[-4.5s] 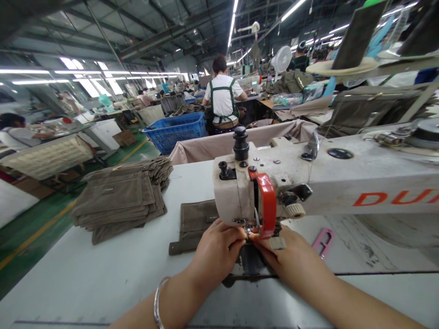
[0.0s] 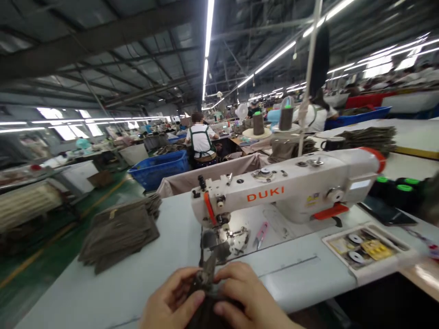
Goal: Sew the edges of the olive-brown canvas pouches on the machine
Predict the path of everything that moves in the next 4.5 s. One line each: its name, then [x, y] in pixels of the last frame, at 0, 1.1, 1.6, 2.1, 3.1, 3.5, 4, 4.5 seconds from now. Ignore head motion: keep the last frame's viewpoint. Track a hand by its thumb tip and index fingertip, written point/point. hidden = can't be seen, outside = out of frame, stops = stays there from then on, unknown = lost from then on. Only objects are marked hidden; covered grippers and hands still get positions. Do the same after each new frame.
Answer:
olive-brown canvas pouch: [209, 302] [220, 324] [183, 319] [191, 257] [193, 258] [195, 257] [194, 256] [194, 248]
left hand: [206, 295]/[204, 278] [209, 306]/[211, 298] [203, 272]/[205, 271] [213, 236]/[216, 233] [215, 245]/[222, 245] [219, 277]/[223, 248] [213, 263]/[225, 248] [219, 256]/[227, 248]
right hand: [215, 314]/[216, 306] [240, 305]/[247, 311] [214, 307]/[205, 310] [226, 258]/[219, 257] [226, 262]/[218, 262] [249, 248]/[235, 248] [230, 262]/[225, 269] [229, 265]/[223, 269]

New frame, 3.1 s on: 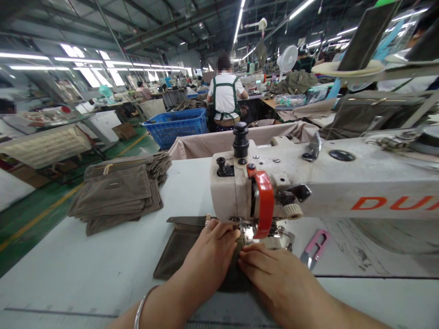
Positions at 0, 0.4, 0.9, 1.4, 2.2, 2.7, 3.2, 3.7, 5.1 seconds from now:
olive-brown canvas pouch: [200, 251] [204, 252] [203, 252] [204, 238] [206, 236] [204, 220] [202, 209] [202, 286] [225, 288]
left hand: [234, 242]/[244, 242] [236, 292]/[247, 251] [230, 268]/[251, 252] [239, 259]/[251, 250] [239, 271]/[250, 269] [239, 248]/[244, 253] [234, 228]/[238, 229] [236, 242]/[242, 246] [222, 254]/[241, 241]
right hand: [249, 273]/[236, 265] [291, 264]/[268, 261] [259, 281]/[248, 286] [255, 283]/[243, 283] [261, 278]/[248, 280] [260, 263]/[243, 255] [258, 257]/[245, 251] [259, 259]/[245, 253] [256, 262]/[246, 260]

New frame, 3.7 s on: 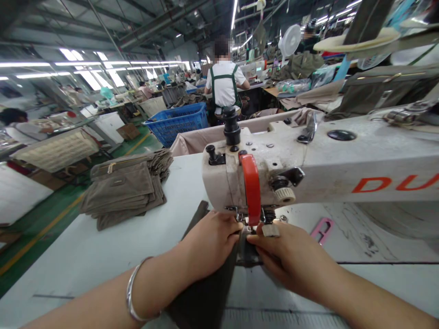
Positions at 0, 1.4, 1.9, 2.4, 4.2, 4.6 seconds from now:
olive-brown canvas pouch: [206, 274] [228, 276] [219, 271] [221, 269] [221, 260] [221, 243]
left hand: [238, 233]/[244, 236] [224, 244]/[243, 231] [205, 249]/[193, 236] [196, 264]/[203, 256] [239, 328]/outside [240, 291]/[259, 294]
right hand: [261, 248]/[247, 243] [259, 250]/[248, 249] [261, 253]/[247, 245] [252, 283]/[247, 282] unknown

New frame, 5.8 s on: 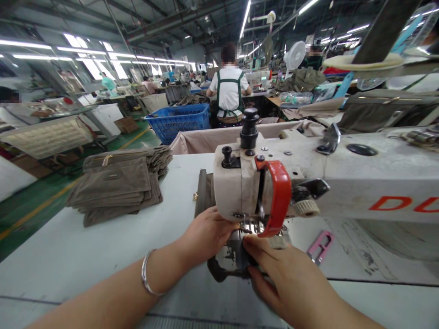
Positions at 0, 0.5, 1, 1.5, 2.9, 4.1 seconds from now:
olive-brown canvas pouch: [209, 201] [208, 202] [202, 271] [203, 268] [204, 224] [202, 216]
left hand: [234, 228]/[243, 231] [233, 226]/[240, 229] [246, 290]/[252, 255] [246, 303]/[258, 284] [240, 246]/[245, 244] [237, 234]/[244, 235]
right hand: [257, 267]/[244, 249] [256, 263]/[243, 249] [263, 264]/[244, 255] [264, 269]/[246, 268] [264, 245]/[266, 251] [260, 242]/[246, 235]

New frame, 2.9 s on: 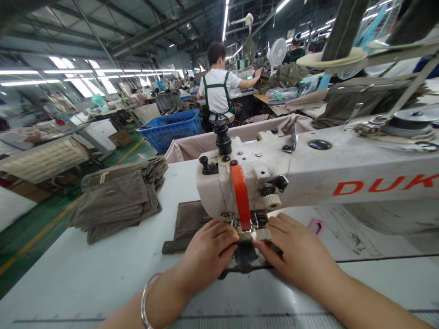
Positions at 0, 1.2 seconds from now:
left hand: [237, 244]/[242, 241] [235, 232]/[241, 233]
right hand: [260, 240]/[263, 245] [257, 238]/[244, 233]

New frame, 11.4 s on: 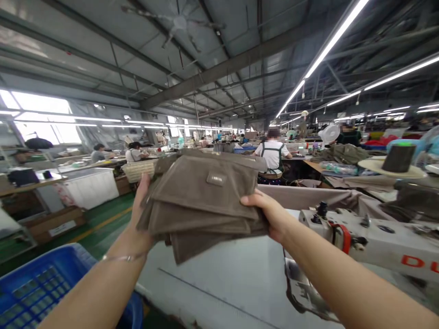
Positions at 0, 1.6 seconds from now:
stack of olive-brown canvas pouches: [204, 201] [237, 215]
left hand: [148, 170]/[171, 172] [241, 203]/[239, 204]

